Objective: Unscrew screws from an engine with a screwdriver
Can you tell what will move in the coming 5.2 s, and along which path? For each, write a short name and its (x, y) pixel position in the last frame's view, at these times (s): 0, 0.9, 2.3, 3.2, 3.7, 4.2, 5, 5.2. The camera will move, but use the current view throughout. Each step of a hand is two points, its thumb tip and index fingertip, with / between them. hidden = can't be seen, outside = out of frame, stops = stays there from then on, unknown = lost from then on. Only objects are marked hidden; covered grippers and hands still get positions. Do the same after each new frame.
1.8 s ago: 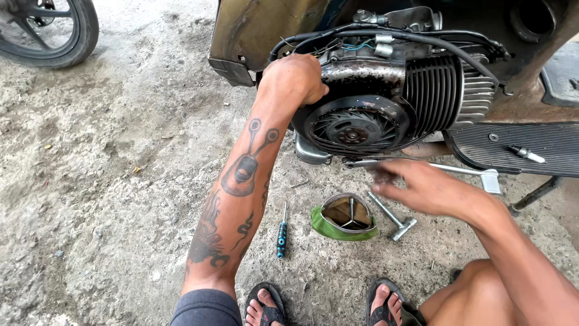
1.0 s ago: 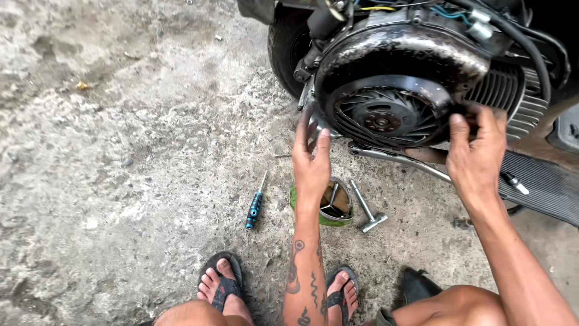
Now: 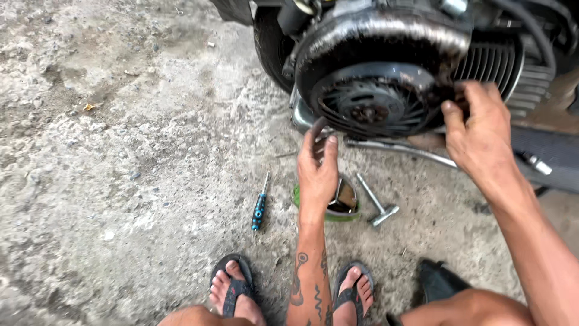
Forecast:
blue and black screwdriver: (261, 206) (261, 206) (261, 206) (261, 206) (261, 206) (276, 193) (308, 167) (335, 173)
left hand: (333, 139)/(321, 117) (340, 165)/(324, 162) (333, 169)/(318, 168) (329, 162)/(323, 161) (325, 160)/(316, 159) (296, 184)/(289, 184) (306, 190)/(302, 175) (330, 195)/(325, 178)
right hand: (448, 103)/(444, 97) (445, 113)/(449, 100) (441, 115)/(450, 93) (452, 106)/(452, 105) (453, 98)/(454, 92) (382, 132)/(386, 124) (349, 149)/(342, 134) (350, 134)/(337, 134)

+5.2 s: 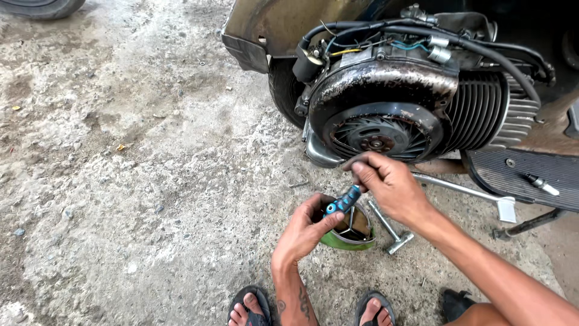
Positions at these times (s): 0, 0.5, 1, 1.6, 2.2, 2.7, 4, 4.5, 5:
blue and black screwdriver: (348, 197) (304, 164) (335, 143) (370, 125) (368, 127) (369, 125) (374, 113) (377, 110) (375, 114)
small metal screw: (381, 55) (381, 55) (381, 55) (381, 55) (381, 55) (379, 50) (371, 48) (381, 44) (380, 50)
left hand: (344, 219)/(338, 204) (311, 180)/(299, 167) (344, 169)/(327, 150) (380, 151)/(357, 136) (377, 149)/(356, 136) (376, 147)/(353, 135) (381, 136)/(361, 134) (378, 129)/(364, 130) (357, 115)/(376, 129)
right hand: (360, 162)/(348, 163) (342, 142)/(334, 140) (349, 111)/(340, 127) (377, 90)/(360, 110) (374, 91)/(359, 115) (375, 89)/(367, 118) (378, 90)/(357, 109) (379, 88)/(367, 115) (384, 88)/(353, 103)

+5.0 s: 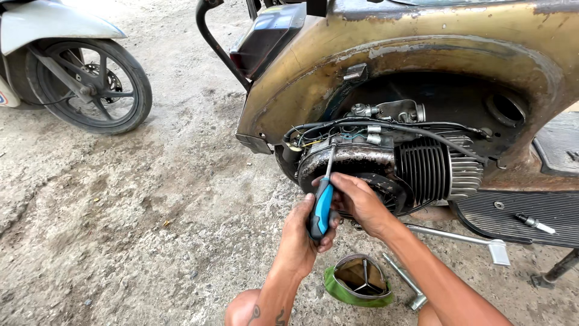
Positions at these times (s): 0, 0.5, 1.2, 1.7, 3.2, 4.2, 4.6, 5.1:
left hand: (314, 196)/(331, 204) (328, 209)/(336, 207) (330, 212)/(325, 223) (320, 205)/(325, 228) (333, 223)/(317, 198) (332, 213)/(309, 193) (328, 209)/(323, 231) (340, 214)/(333, 237)
right hand: (334, 174)/(317, 185) (323, 185)/(310, 196) (319, 190)/(319, 194) (319, 193)/(321, 200) (322, 191)/(319, 193) (319, 199)/(316, 194) (326, 192)/(311, 186) (331, 189)/(318, 183)

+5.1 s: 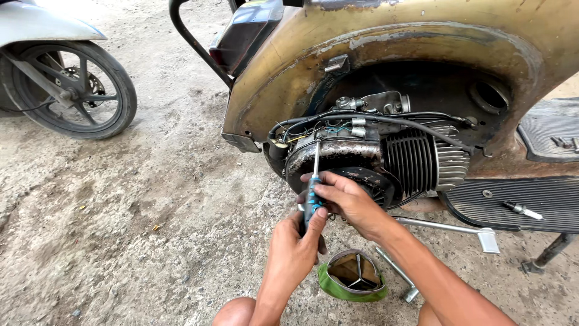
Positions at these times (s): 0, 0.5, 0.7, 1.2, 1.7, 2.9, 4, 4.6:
left hand: (325, 211)/(319, 235) (319, 211)/(321, 225) (306, 201)/(328, 220) (312, 209)/(320, 225) (308, 205)/(320, 219) (307, 207)/(318, 211) (290, 202)/(332, 223) (320, 216)/(316, 226)
right hand: (315, 186)/(303, 180) (312, 185)/(305, 184) (317, 194)/(300, 179) (313, 190)/(302, 186) (313, 186)/(299, 185) (307, 189)/(296, 184) stops

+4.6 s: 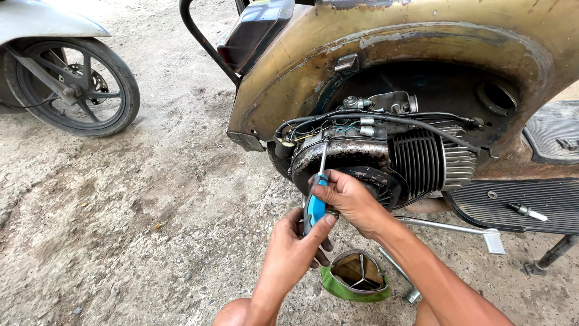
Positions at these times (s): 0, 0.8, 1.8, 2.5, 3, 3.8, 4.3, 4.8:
left hand: (330, 213)/(325, 223) (302, 200)/(328, 227) (324, 209)/(308, 194) (336, 223)/(306, 196) (336, 221)/(315, 194) (325, 212)/(302, 189) (336, 212)/(312, 214) (329, 210)/(310, 201)
right hand: (313, 189)/(309, 182) (319, 183)/(304, 180) (319, 183)/(305, 180) (319, 180)/(318, 188) (320, 182)/(318, 185) (320, 181)/(301, 179) (324, 178)/(307, 185) (326, 173)/(317, 191)

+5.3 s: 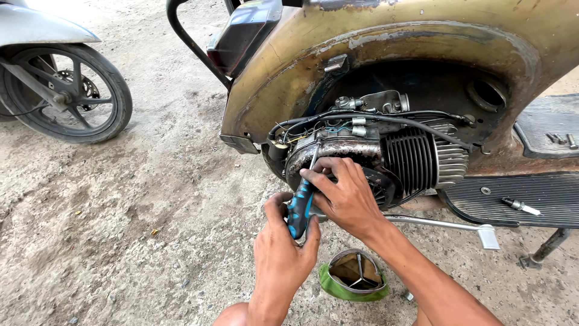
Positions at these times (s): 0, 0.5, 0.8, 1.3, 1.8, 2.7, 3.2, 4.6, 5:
blue and black screwdriver: (303, 197) (305, 197) (313, 199) (358, 190) (367, 177) (365, 179) (366, 179) (517, 198) (547, 224)
left hand: (319, 219)/(290, 199) (300, 211)/(304, 216) (299, 213)/(308, 222) (323, 176)/(327, 178) (324, 144)/(315, 147) (323, 144)/(318, 151) (320, 141)/(316, 149) (454, 187)/(444, 185) (484, 211)/(475, 205)
right hand: (319, 190)/(307, 172) (321, 160)/(324, 144) (318, 179)/(319, 152) (349, 161)/(344, 152) (360, 149)/(357, 138) (359, 148)/(355, 137) (359, 147)/(355, 136) (506, 161)/(505, 148) (546, 198)/(541, 190)

